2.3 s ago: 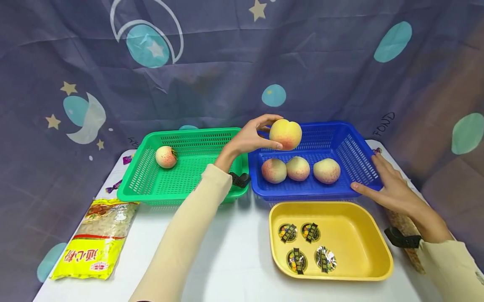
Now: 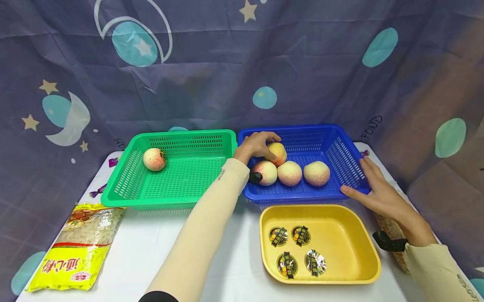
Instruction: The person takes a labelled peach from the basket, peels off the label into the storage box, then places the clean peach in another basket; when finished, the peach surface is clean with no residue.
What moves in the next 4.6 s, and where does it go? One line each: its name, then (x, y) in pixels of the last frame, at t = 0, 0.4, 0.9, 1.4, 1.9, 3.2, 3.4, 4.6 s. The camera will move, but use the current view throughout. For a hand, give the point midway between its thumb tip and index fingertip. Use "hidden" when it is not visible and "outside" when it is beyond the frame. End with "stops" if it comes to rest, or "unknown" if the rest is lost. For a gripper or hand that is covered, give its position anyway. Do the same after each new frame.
yellow peach: (276, 154) (261, 154) stops
left hand: (285, 150) (289, 145) (275, 139) (240, 147) (213, 162) (132, 185) stops

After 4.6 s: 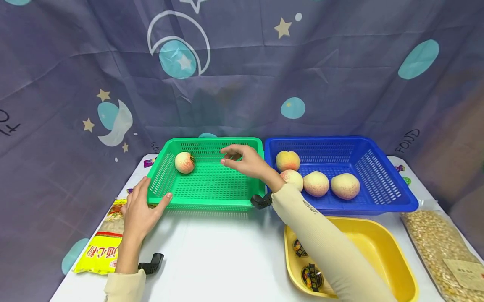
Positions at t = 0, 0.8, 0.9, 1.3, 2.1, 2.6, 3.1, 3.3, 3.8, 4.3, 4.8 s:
red and cream peach: (185, 163) (185, 163) (185, 163) (185, 163) (185, 163) (186, 166) (190, 167) (193, 166) (197, 154) (215, 154) (239, 183)
right hand: (227, 158) (212, 155) (210, 155) (198, 156) (186, 162) (189, 165) (191, 166) (196, 166) (199, 152) (217, 151) (243, 181)

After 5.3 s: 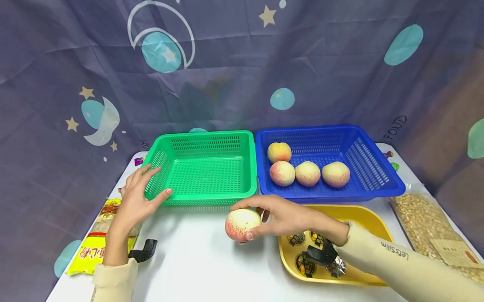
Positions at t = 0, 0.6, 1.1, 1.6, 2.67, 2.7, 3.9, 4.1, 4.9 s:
red and cream peach: (244, 225) (249, 248) stops
round black and gold label: hidden hidden hidden hidden (259, 254) (258, 252) (253, 247) (255, 247) (257, 240)
left hand: (173, 179) (210, 196) (215, 205) (224, 217) (258, 253) (258, 253) (255, 246) stops
right hand: (246, 224) (249, 248) (253, 243) (259, 235) (279, 228) (279, 228) (250, 246) (252, 246) (261, 235)

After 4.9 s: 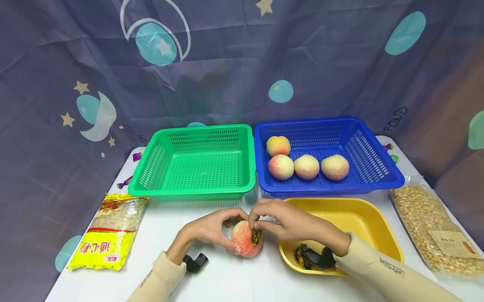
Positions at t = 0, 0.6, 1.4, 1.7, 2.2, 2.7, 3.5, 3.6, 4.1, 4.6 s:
red and cream peach: (247, 239) (246, 238) (245, 238) (245, 238) (245, 237) (245, 238) (251, 228) (253, 210) (277, 136) (303, 124)
round black and gold label: (256, 235) (307, 213) (344, 229) (348, 229) (340, 232) stops
left hand: (252, 240) (251, 239) (250, 239) (250, 238) (250, 237) (251, 238) (255, 227) (257, 210) (283, 134) (310, 121)
right hand: (260, 229) (312, 208) (350, 230) (350, 229) (353, 228) (373, 222) (390, 165) (386, 164) stops

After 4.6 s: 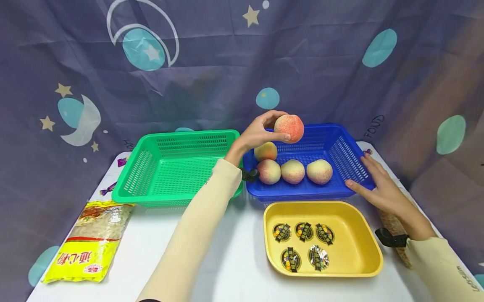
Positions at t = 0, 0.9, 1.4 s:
red and cream peach: (289, 129) (287, 148) (297, 153)
left hand: (295, 126) (297, 147) (294, 148)

